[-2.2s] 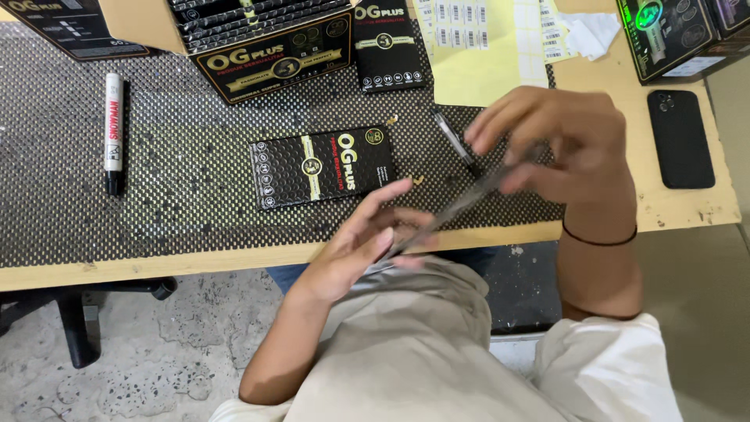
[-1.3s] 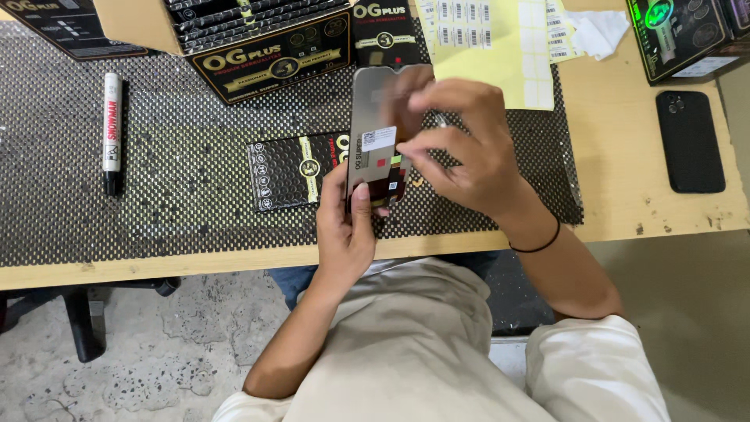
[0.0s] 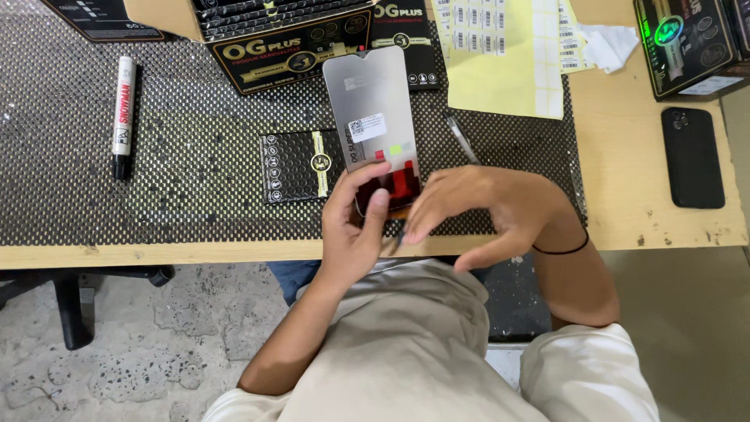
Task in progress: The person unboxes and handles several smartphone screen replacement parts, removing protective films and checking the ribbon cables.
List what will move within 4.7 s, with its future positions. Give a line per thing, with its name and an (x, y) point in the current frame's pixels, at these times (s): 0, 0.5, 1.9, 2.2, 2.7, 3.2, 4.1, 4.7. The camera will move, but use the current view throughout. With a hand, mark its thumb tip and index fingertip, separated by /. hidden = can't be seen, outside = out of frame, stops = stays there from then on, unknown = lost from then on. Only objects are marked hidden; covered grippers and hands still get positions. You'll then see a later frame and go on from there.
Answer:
phone screen with silver back and orange ribbon cable: (373, 129) (406, 132) (434, 111) (433, 108) (453, 91) (455, 82) (463, 79) (439, 90)
left hand: (380, 191)/(386, 166) (405, 217)/(385, 167) (443, 222)/(441, 226) (444, 224)/(440, 222) (424, 230)/(428, 218) (417, 269)/(412, 249) (446, 328)/(458, 299) (457, 276)/(458, 258)
right hand: (452, 269)/(409, 246) (420, 179)/(421, 183) (441, 165)/(435, 163) (438, 165)/(431, 165) (452, 138)/(448, 138) (462, 121)/(455, 116) (477, 110)/(464, 117) (448, 135)/(436, 127)

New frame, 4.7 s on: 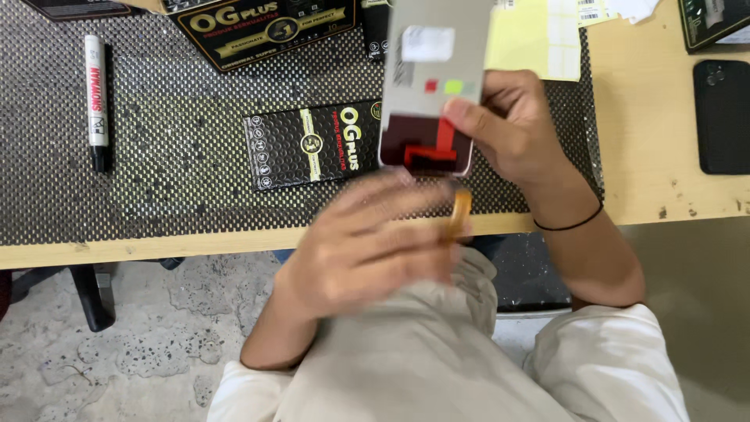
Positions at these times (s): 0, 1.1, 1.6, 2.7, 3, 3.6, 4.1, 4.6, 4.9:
phone screen with silver back and orange ribbon cable: (436, 59) (397, 91) (354, 143) (374, 152) (376, 154) (383, 160) (385, 162) (387, 163) (372, 155)
yellow barcode sticker sheet: (525, 29) (525, 29) (525, 29) (525, 29) (556, 19) (545, 47) (527, 58) (522, 60) (509, 62)
small white barcode sticker: hidden hidden hidden hidden hidden hidden hidden (517, 42) (530, 35)
left hand: (460, 272)/(460, 254) (415, 227)/(415, 163) (331, 172)/(344, 150) (356, 178)/(367, 158) (356, 180)/(367, 159) (365, 185)/(377, 186) (368, 187)/(379, 171) (370, 187)/(371, 206) (365, 183)/(361, 148)
right hand: (448, 110)/(435, 101) (421, 145)/(407, 151) (447, 124)/(421, 108) outside (519, 27)/(517, 16) (508, 63)/(516, 25) (499, 47)/(502, 37) (500, 49)/(505, 48) (527, 49)/(533, 48)

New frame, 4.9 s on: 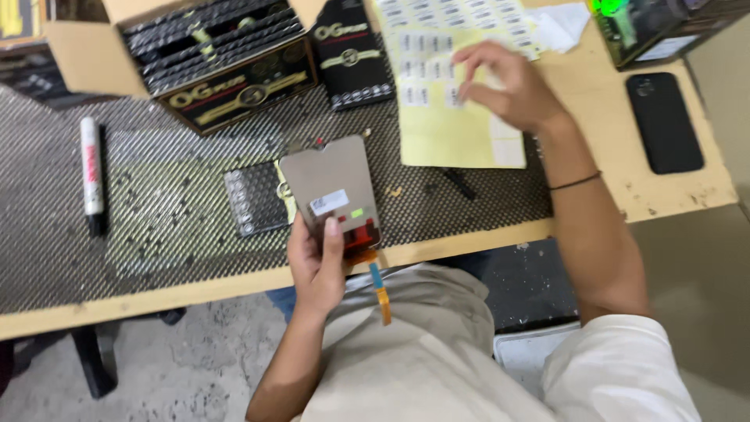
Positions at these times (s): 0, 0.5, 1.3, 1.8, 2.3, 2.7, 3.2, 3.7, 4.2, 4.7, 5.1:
phone screen with silver back and orange ribbon cable: (335, 196) (324, 195) (340, 200) (328, 202) (321, 202) (319, 212) stops
clear and black pen: (455, 179) (455, 179) (455, 179) (461, 188) (483, 222) (424, 250) (400, 238) stops
small white barcode sticker: (464, 77) (333, 228) (326, 202) (317, 196) (310, 199) (311, 212) stops
left hand: (330, 222)/(326, 191) (340, 229)/(318, 209) (356, 235)/(333, 215) (345, 228)/(321, 206) (331, 220)/(313, 212) (335, 224)/(317, 221) (333, 226)/(315, 226) stops
right hand: (464, 89)/(468, 88) (334, 215)/(356, 213) (303, 221)/(351, 141) (442, 192)/(459, 182) (446, 244)/(462, 234) (348, 228)/(366, 230) (335, 203)/(359, 223) (332, 201)/(351, 219) stops

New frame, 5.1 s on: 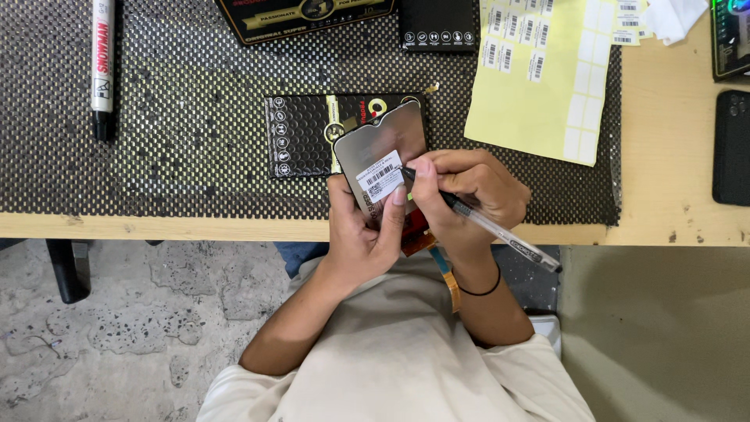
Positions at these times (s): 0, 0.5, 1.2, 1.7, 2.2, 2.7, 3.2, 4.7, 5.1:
phone screen with silver back and orange ribbon cable: (384, 166) (381, 162) (460, 130) (542, 8) (543, 14) hidden hidden hidden hidden
black OG Plus bubble sleeve: (336, 135) (336, 135) (336, 135) (394, 148) (407, 138) (427, 104) outside hidden hidden
black OG Plus bubble sleeve: (437, 19) (437, 19) (437, 19) (437, 19) (437, 19) (437, 19) (437, 19) (512, 1) (407, 132)
clear and black pen: (480, 219) hidden hidden (570, 130) stops
small white barcode sticker: (379, 171) (371, 152) (460, 101) outside outside hidden hidden hidden hidden
left hand: (399, 189)/(378, 184) (391, 174)/(375, 167) (422, 142)/(427, 107) (456, 175)/(395, 90) (461, 155)/(385, 66) (437, 138)/(391, 36) outside (558, 180)/outside (424, 149)/(432, 53)
right hand: (414, 155)/(429, 186) (473, 126)/(512, 116) (502, 81)/(504, 15) (624, 0)/outside (624, 11)/outside (463, 115)/(464, 97) (568, 50)/(530, 34) (480, 123)/(503, 118) (555, 152)/(512, 124)

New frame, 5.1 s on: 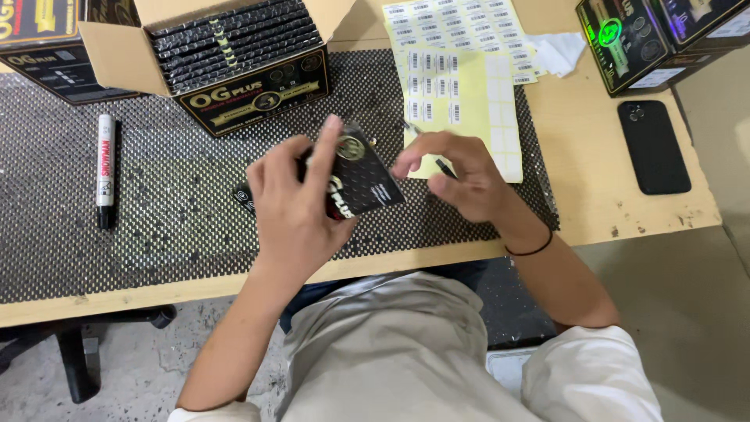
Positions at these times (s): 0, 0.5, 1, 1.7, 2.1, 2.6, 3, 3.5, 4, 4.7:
black OG Plus bubble sleeve: (334, 182) (338, 193) (286, 200) (269, 199) stops
phone screen with glossy black front: hidden hidden (454, 126) (393, 195) (343, 162) (377, 159) (378, 173) (377, 174) (371, 172) (361, 165)
clear OG Plus protective film: hidden hidden (454, 126) (391, 201) (405, 263) (456, 251) (435, 257) (422, 257) (416, 256) (410, 250)
left hand: (353, 193)/(328, 124) (372, 223)/(371, 145) (375, 216)/(328, 134) (398, 254)/(377, 220) (365, 241)/(325, 202) (395, 251)/(352, 194) (390, 252)/(355, 212) (382, 249)/(349, 209) (378, 248)/(347, 208) (379, 239)/(342, 198)
right hand: (431, 177)/(403, 162) (401, 192)/(390, 188) (523, 72)/(519, 84) (394, 187)/(403, 192) (471, 291)/(484, 284) (520, 226)/(521, 220) (506, 229)/(500, 229) (484, 231)/(486, 229) (476, 233)/(477, 233) (469, 226)/(471, 226)

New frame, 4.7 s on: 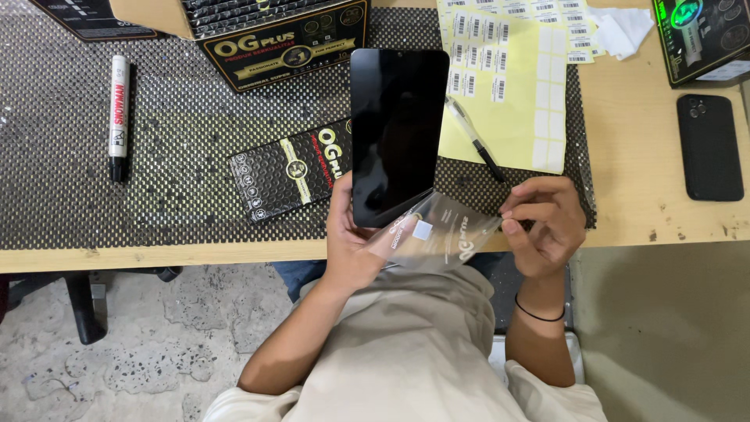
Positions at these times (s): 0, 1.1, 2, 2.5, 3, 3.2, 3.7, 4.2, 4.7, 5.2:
phone screen with glossy black front: (396, 137) (398, 138) (442, 202) (419, 187) (397, 211) (393, 214) (411, 161) (414, 151) (414, 158) (407, 147)
clear OG Plus protective film: (437, 234) (439, 212) (439, 166) (417, 163) (399, 201) (397, 218) (435, 200) (446, 232) (437, 168) (407, 147)
left hand: (407, 220)/(371, 172) (407, 215)/(373, 168) (374, 195)/(402, 195) (330, 163)/(357, 200) (303, 174)/(330, 205) (303, 199)/(330, 225) (351, 198)/(381, 206) (375, 236)/(356, 228) (396, 233)/(375, 169) (374, 209)/(362, 158)
right hand: (506, 216)/(507, 216) (497, 183)/(503, 188) (505, 96)/(505, 111) (526, 118)/(522, 120) (510, 180)/(515, 185) (506, 187)/(503, 193) (530, 206)/(531, 214) (550, 209)/(546, 206) (528, 126)/(532, 128) (404, 241)/(385, 233)

